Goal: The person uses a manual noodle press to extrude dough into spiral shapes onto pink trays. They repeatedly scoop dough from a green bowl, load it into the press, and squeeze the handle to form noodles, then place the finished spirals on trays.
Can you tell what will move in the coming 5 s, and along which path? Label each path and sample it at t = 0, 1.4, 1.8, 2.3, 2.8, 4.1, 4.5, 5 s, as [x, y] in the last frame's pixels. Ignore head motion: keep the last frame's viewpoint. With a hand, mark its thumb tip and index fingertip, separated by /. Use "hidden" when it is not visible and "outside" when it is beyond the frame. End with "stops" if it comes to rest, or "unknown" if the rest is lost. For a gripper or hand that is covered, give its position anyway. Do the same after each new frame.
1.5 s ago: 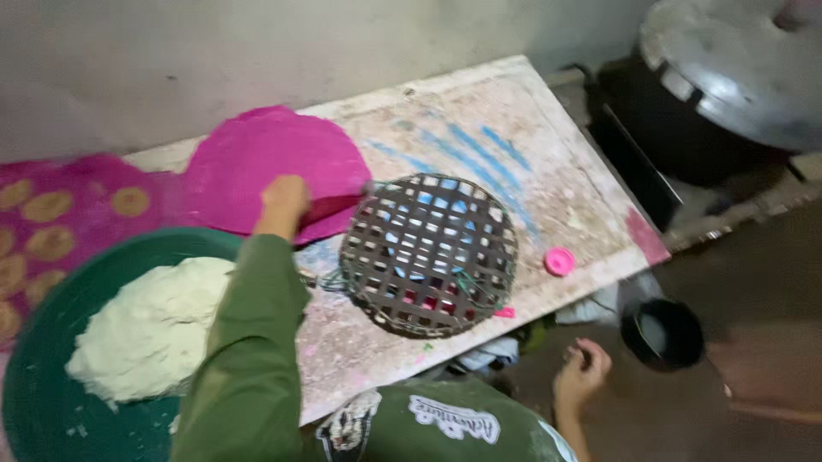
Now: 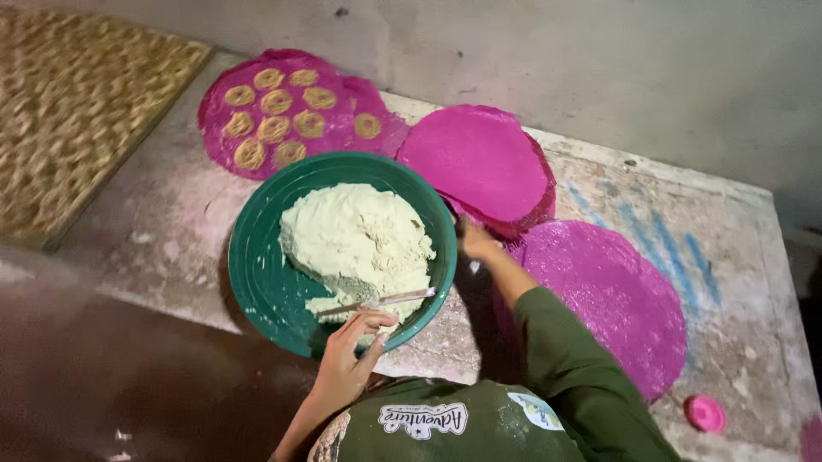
wooden noodle press: [465, 231] [559, 325] [550, 325] [548, 304] [569, 282] [345, 253] [303, 240] [316, 250]
left hand: [386, 336]/[390, 322] [484, 255]/[500, 275] [470, 255]/[486, 276] [494, 270]/[516, 287] [504, 342]/[506, 313] [337, 292]/[344, 284] [319, 246]/[306, 226] [326, 259]/[304, 221]
right hand: [437, 227]/[444, 208] [612, 341]/[605, 351] [603, 338]/[603, 352] [601, 326]/[606, 334] [616, 314]/[615, 321] [403, 214]/[383, 184] [359, 233]/[363, 220] [308, 279]/[294, 262]

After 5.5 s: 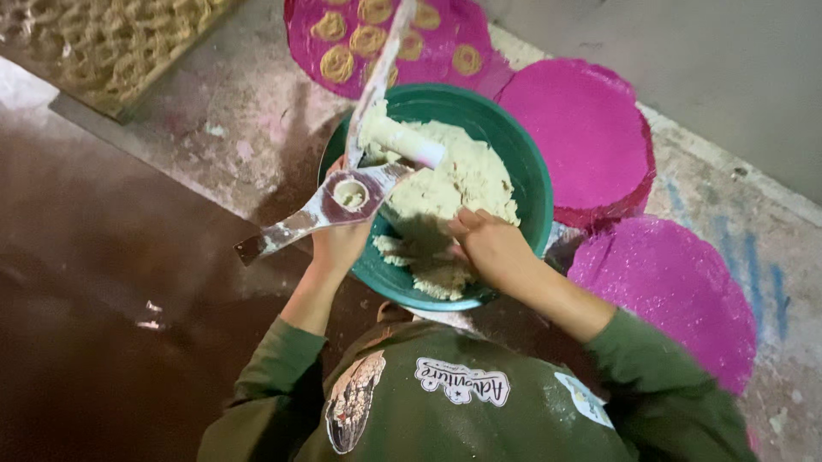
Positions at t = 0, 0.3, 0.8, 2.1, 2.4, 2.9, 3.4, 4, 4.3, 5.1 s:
wooden noodle press: [356, 186] [358, 200] [358, 205] [363, 208] [355, 201] [349, 194] [350, 183] [423, 218] [393, 209] [391, 184]
thin wooden spatula: [430, 254] [423, 251] [482, 220] [481, 157] [481, 157] [443, 214] [468, 262] [501, 219] [490, 208] [473, 195]
left hand: [386, 193]/[359, 157] [385, 204]/[362, 167] [386, 205]/[360, 168] [384, 210]/[361, 173] [382, 202]/[358, 169] [377, 197]/[353, 166] [376, 187]/[352, 158] [440, 243]/[427, 205] [412, 229]/[402, 195] [409, 200]/[401, 162]
right hand: [458, 249]/[450, 225] [462, 253]/[455, 240] [502, 227]/[492, 225] [385, 295]/[362, 270] [386, 214]/[380, 183] [490, 232]/[462, 210] [490, 279]/[452, 260] [485, 232]/[476, 227] [546, 224]/[529, 216] [501, 207]/[499, 201]

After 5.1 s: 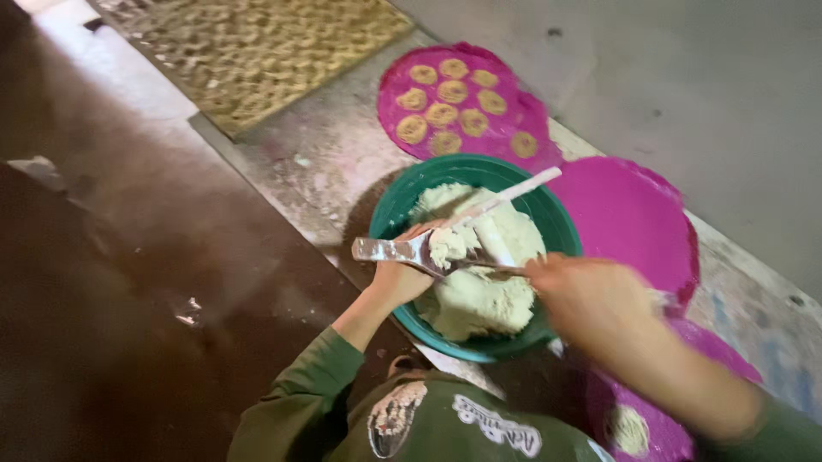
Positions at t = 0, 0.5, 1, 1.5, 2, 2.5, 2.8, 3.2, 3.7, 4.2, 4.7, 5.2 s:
wooden noodle press: [439, 244] [445, 246] [416, 210] [393, 178] [598, 384] outside outside outside outside outside outside outside
round pink mesh sheet: [668, 398] [668, 398] [668, 398] [668, 398] [668, 398] [668, 398] [669, 441] [661, 457] outside stops
thin wooden spatula: [511, 269] [511, 268] [484, 284] [467, 298] [455, 321] stops
left hand: [452, 261]/[452, 226] [453, 259]/[453, 220] [437, 236]/[425, 195] [406, 202]/[401, 178] [562, 388]/[576, 347] outside [661, 417]/[675, 383] [588, 429]/[586, 393] [699, 415]/[747, 412] [645, 357]/[660, 373] [656, 355]/[670, 372] [635, 395]/[642, 392]
right hand: [535, 286]/[534, 280] [517, 283]/[507, 272] [489, 301]/[479, 268] [487, 324]/[466, 288] [737, 444]/[774, 362] outside outside outside outside outside outside outside

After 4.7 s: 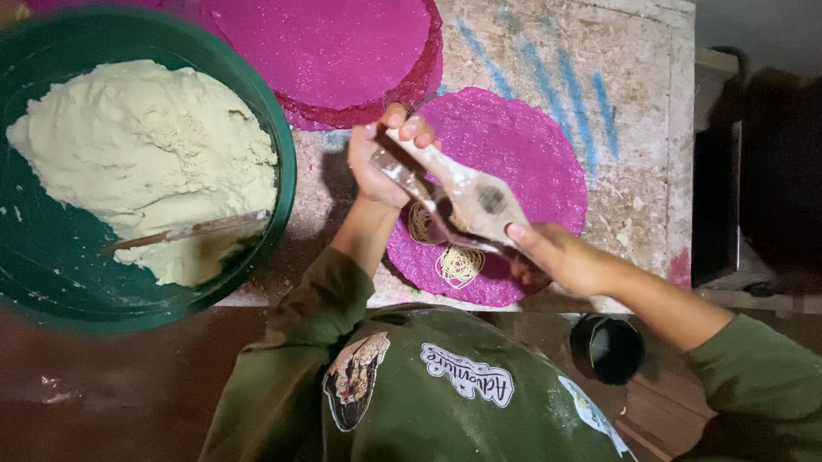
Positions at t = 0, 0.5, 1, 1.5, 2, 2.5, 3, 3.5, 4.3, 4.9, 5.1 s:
wooden noodle press: [473, 208] [474, 181] [481, 177] [450, 145] [453, 140] [466, 119] [510, 97] [492, 137] [479, 84] [503, 82] [510, 74]
left hand: [372, 120]/[388, 129] [411, 163]/[422, 153] [371, 135]/[418, 118] [344, 51]/[368, 76] [342, 45]/[369, 69] [388, 64]/[427, 88] [390, 167]/[404, 137] [394, 26]/[445, 37] outside/[404, 29] [440, 46]/[457, 58] [449, 51]/[460, 75]
right hand: [516, 226]/[516, 268] [517, 206]/[506, 225] [533, 203]/[505, 236] [495, 161]/[495, 203] [499, 153]/[498, 190] [507, 138]/[503, 166] [543, 130]/[531, 157] [541, 145]/[522, 191] [522, 102]/[518, 128] [543, 106]/[547, 132] [548, 101]/[549, 122]

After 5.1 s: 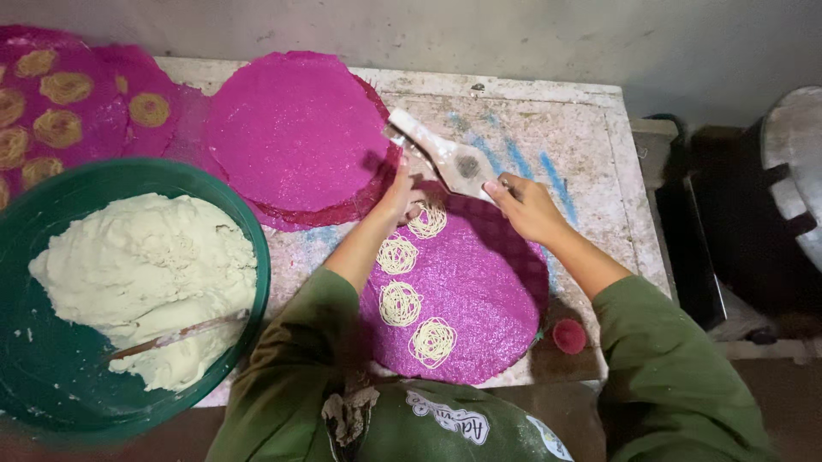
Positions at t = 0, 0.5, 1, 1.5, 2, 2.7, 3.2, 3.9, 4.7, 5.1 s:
wooden noodle press: [456, 167] [454, 241] [459, 242] [465, 234] [473, 224] [549, 240] [651, 331] [587, 284] [150, 420] [137, 285]
round pink mesh sheet: [450, 282] [450, 282] [450, 282] [450, 282] [450, 282] [450, 282] [450, 282] [443, 283] [326, 274] [326, 274]
left hand: [406, 154]/[422, 169] [368, 176]/[391, 186] [381, 186]/[388, 204] [391, 174]/[400, 194] [417, 214]/[433, 225] [443, 245]/[456, 237] [418, 253]/[425, 247] [394, 282]/[399, 257] [106, 410]/[130, 388] [120, 321]/[161, 311]
right hand: [490, 185]/[499, 201] [496, 247]/[507, 283] [494, 251]/[509, 269] [502, 247]/[512, 254] [511, 242]/[521, 255] [585, 284]/[546, 286] [665, 383]/[607, 362] [583, 342]/[557, 325] [180, 424]/[205, 404] [173, 215]/[123, 211]

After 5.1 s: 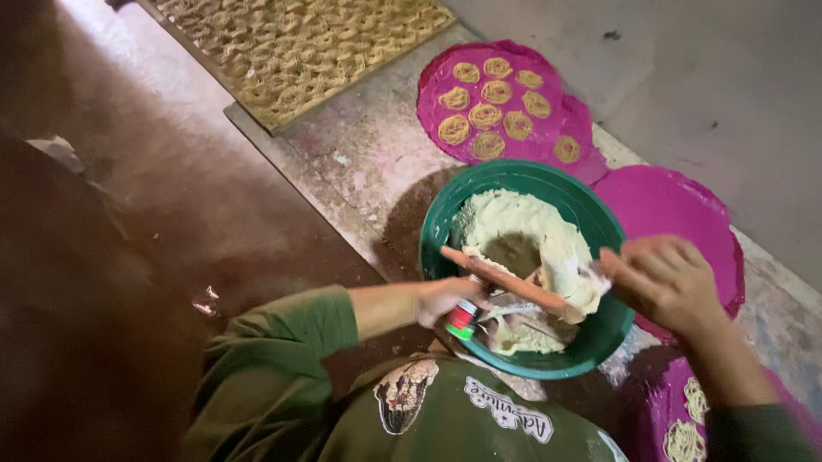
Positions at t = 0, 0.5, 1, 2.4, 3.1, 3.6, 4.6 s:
wooden noodle press: [527, 289] [475, 234] [477, 235] [457, 246] [457, 242] [460, 233] [427, 238]
small lump of dough: hidden hidden hidden [530, 324] [572, 305] [566, 302] hidden
left hand: [481, 295]/[497, 307] [481, 261]/[477, 230] [478, 270]/[472, 248] [477, 264]/[468, 224] [474, 259]/[466, 229] [474, 249]/[467, 212] [474, 265]/[466, 228]
right hand: [615, 277]/[605, 256] [545, 257]/[550, 236] [525, 318]/[526, 308] [543, 308]/[523, 297] [593, 276]/[560, 269] [577, 272]/[566, 280] outside

